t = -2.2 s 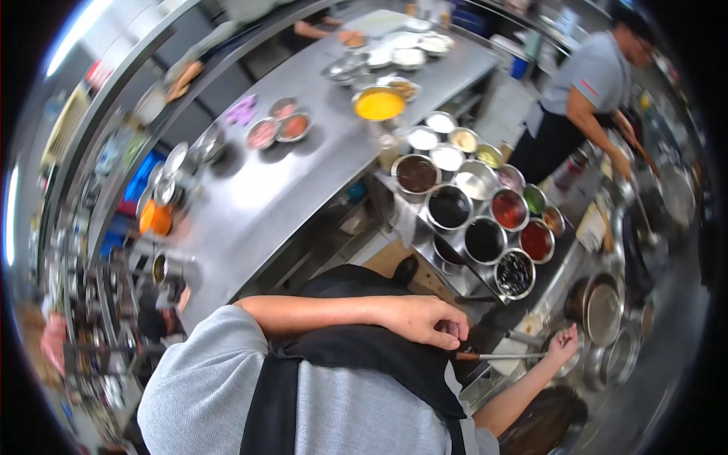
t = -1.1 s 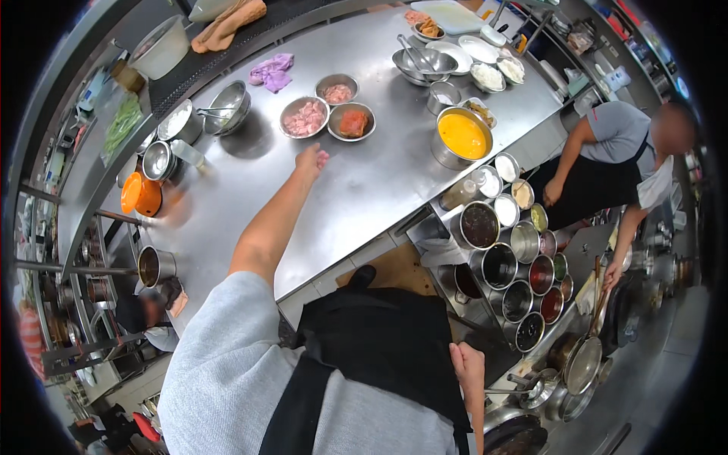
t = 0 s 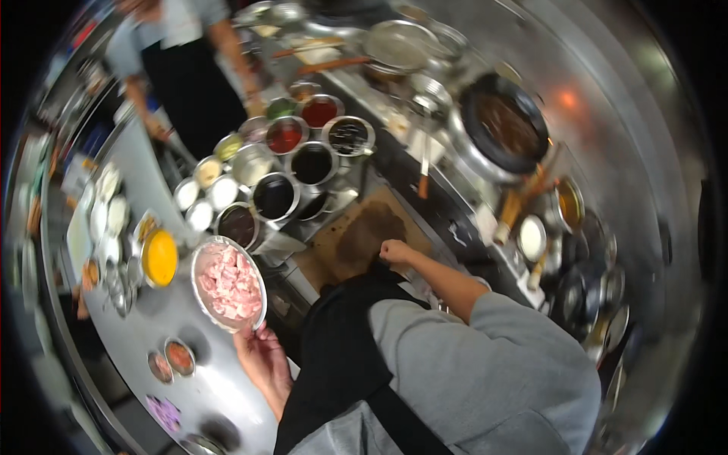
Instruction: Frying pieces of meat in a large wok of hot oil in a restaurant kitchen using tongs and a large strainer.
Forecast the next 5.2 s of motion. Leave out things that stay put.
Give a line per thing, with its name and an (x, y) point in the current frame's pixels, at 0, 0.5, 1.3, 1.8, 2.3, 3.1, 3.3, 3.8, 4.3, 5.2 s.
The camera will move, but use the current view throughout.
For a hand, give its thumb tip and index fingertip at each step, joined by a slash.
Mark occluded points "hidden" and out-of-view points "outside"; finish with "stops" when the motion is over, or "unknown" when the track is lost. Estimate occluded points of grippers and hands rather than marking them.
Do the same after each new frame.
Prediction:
steel bowl of raw meat: (229, 284) (307, 203) (427, 173) (443, 141) (370, 101) (375, 93) (391, 98) (449, 113) (424, 117) (477, 145)
metal tongs: hidden hidden (428, 308) (495, 227) (468, 121) (426, 120) (450, 128) (530, 125) (525, 130) (499, 190)
piece of meat: hidden hidden hidden hidden hidden hidden hidden (506, 106) (490, 123) (490, 123)
left hand: (243, 324)/(245, 317) (306, 250)/(304, 242) (420, 186)/(419, 176) (416, 169)/(416, 163) (353, 133)/(354, 130) (354, 110)/(355, 108) (370, 113)/(369, 112) (431, 124)/(431, 124) (392, 139)/(393, 125) (451, 140)/(453, 135)
right hand: (379, 256)/(382, 254) (444, 256)/(454, 242) (433, 312)/(431, 309) (481, 227)/(475, 224) (436, 152)/(438, 145) (443, 139)/(450, 132) (472, 149)/(475, 150) (549, 156)/(543, 158) (525, 144)/(526, 155) (495, 209)/(500, 215)

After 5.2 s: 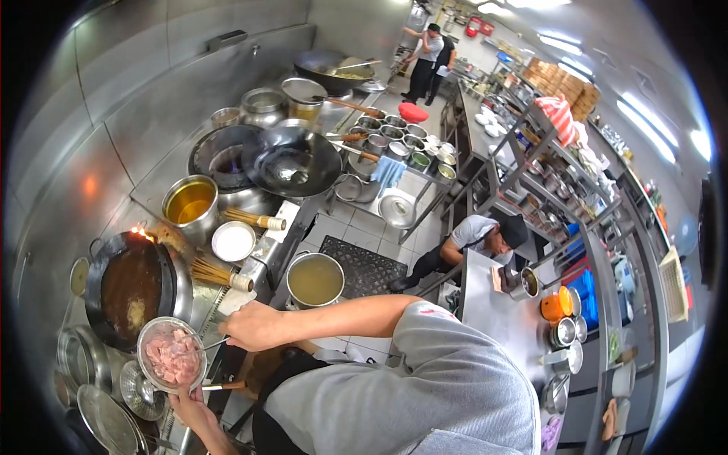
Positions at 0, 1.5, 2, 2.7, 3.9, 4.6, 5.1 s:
steel bowl of raw meat: (172, 355) (169, 398) (172, 393) (198, 454) (189, 417) (158, 363) (185, 398)
metal tongs: (213, 344) (159, 334) (153, 332) (111, 317) (127, 292) (168, 331) (152, 289)
left hand: (181, 383)/(172, 377) (182, 417)/(182, 416) (184, 411)/(183, 408) outside (223, 440)/(211, 437) (174, 384)/(171, 383) (197, 414)/(199, 411)
right hand: (234, 345)/(236, 333) (186, 326)/(181, 313) (180, 314)/(178, 308) (134, 300)/(137, 295) (137, 287)/(138, 279) (187, 315)/(179, 307) (161, 279)/(160, 272)

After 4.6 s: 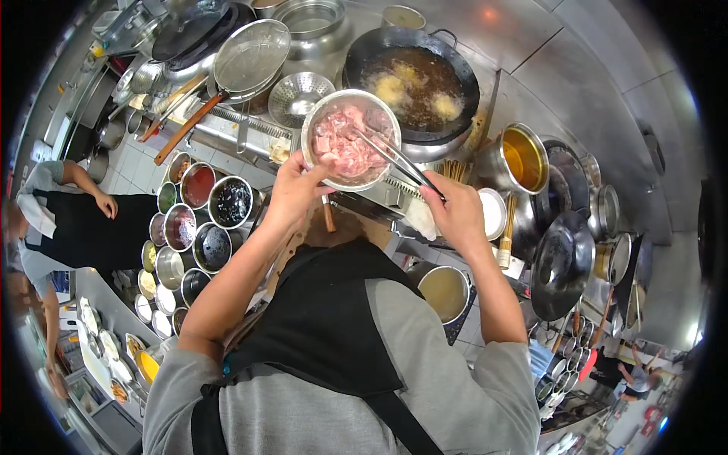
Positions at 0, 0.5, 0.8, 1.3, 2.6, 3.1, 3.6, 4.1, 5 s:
steel bowl of raw meat: (351, 140) (310, 168) (284, 181) (278, 143) (303, 115) (306, 129) (279, 130) (287, 134) (202, 260)
metal tongs: (398, 160) (435, 125) (431, 105) (300, 173) (349, 155) (406, 99) (379, 123) (379, 120) (293, 209)
left hand: (329, 163)/(329, 157) (292, 183)/(295, 185) (267, 197)/(273, 197) (261, 163)/(263, 161) (283, 134)/(285, 130) (291, 144)/(296, 142) (265, 152)/(266, 147) (277, 147)/(279, 147) (202, 302)/(197, 288)
right hand: (424, 193)/(430, 177) (451, 140)/(456, 135) (443, 131)/(452, 129) (329, 195)/(335, 177) (372, 187)/(379, 173) (430, 129)/(440, 120) (406, 156)/(415, 141) (405, 156)/(414, 142) (300, 221)/(298, 228)

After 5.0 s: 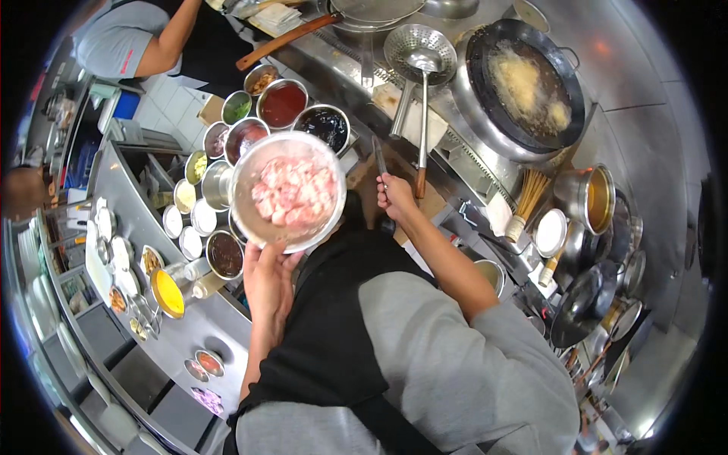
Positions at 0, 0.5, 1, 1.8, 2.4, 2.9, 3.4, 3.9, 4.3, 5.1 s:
steel bowl of raw meat: (287, 192) (260, 284) (283, 268) (271, 260) (261, 290) (273, 245) (256, 125) (386, 102) (425, 97) (466, 102)
metal tongs: (380, 159) (388, 135) (381, 137) (361, 131) (358, 111) (382, 165) (394, 154) (419, 128) (464, 126) (552, 155)
left hand: (276, 241)/(271, 224) (269, 332)/(255, 318) (287, 315)/(279, 302) (273, 306)/(264, 292) (269, 330)/(260, 320) (272, 286)/(267, 272) (252, 153)/(250, 145) (358, 124)/(357, 115) (404, 117)/(400, 107) (451, 106)/(447, 107)
right hand: (384, 174)/(380, 180) (382, 142)/(378, 145) (382, 145)/(382, 147) (371, 140)/(373, 139) (365, 122)/(365, 116) (381, 177)/(386, 184) (427, 188)/(415, 191) (443, 168)/(453, 152) (488, 165)/(499, 148) (561, 195)/(564, 185)

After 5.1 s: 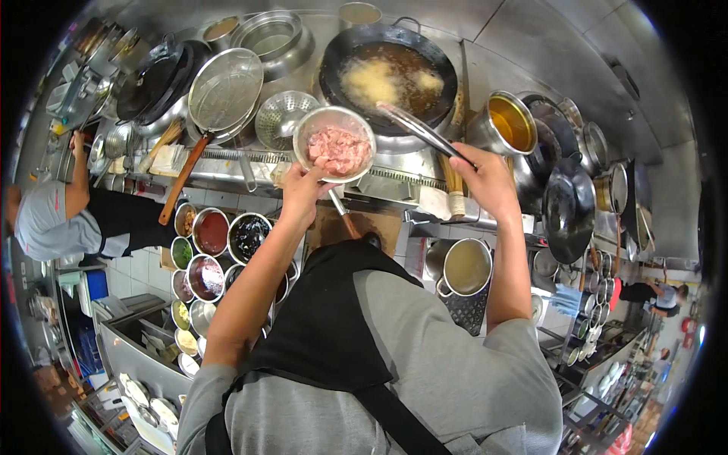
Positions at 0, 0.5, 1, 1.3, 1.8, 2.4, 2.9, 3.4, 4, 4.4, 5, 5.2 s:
steel bowl of raw meat: (334, 144) (316, 149) (322, 142) (319, 147) (303, 147) (325, 169) (350, 180) (381, 190) (305, 192) (310, 160) (306, 146) (305, 150)
metal tongs: (425, 134) (375, 152) (395, 123) (418, 100) (387, 171) (421, 125) (452, 144) (435, 211) (429, 113) (349, 183) (353, 144) (391, 102)
left hand: (323, 158)/(324, 159) (305, 174)/(302, 166) (310, 155)/(310, 155) (308, 163)/(308, 160) (291, 174)/(290, 167) (316, 192)/(313, 182) (337, 201)/(334, 196) (369, 209)/(367, 203) (291, 220)/(292, 207) (297, 188)/(295, 180) (296, 166)/(294, 169) (298, 168)/(297, 164)
right hand: (455, 161)/(455, 149) (406, 170)/(406, 154) (430, 151)/(431, 138) (435, 115)/(441, 109) (404, 193)/(411, 171) (441, 149)/(446, 140) (466, 177)/(468, 165) (457, 237)/(458, 222) (442, 135)/(450, 128) (375, 208)/(380, 192) (385, 163)/(389, 148) (415, 120)/(419, 111)

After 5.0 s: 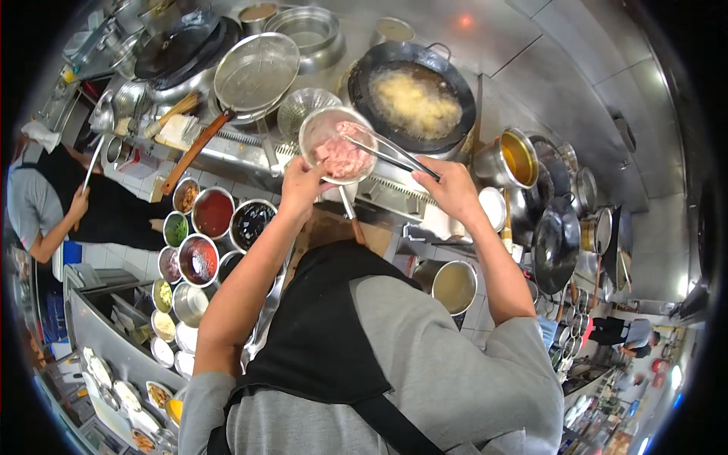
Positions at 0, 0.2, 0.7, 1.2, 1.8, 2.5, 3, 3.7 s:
steel bowl of raw meat: (338, 144) (334, 148) (324, 148) (323, 155) (303, 151) (319, 142) (330, 144) (341, 120)
metal tongs: (389, 151) (426, 121) (448, 104) (444, 112) (432, 98) (426, 117) (427, 90) (417, 138)
left hand: (324, 162)/(321, 164) (325, 164)/(323, 160) (312, 168)/(311, 163) (308, 176)/(307, 172) (290, 176)/(290, 172) (312, 163)/(310, 157) (321, 166)/(318, 160) (335, 140)/(331, 133)
right hand: (417, 174)/(421, 162) (446, 142)/(448, 134) (449, 117)/(458, 116) (449, 128)/(450, 122) (441, 125)/(449, 106) (449, 140)/(448, 129) (443, 111)/(446, 106) (443, 159)/(442, 148)

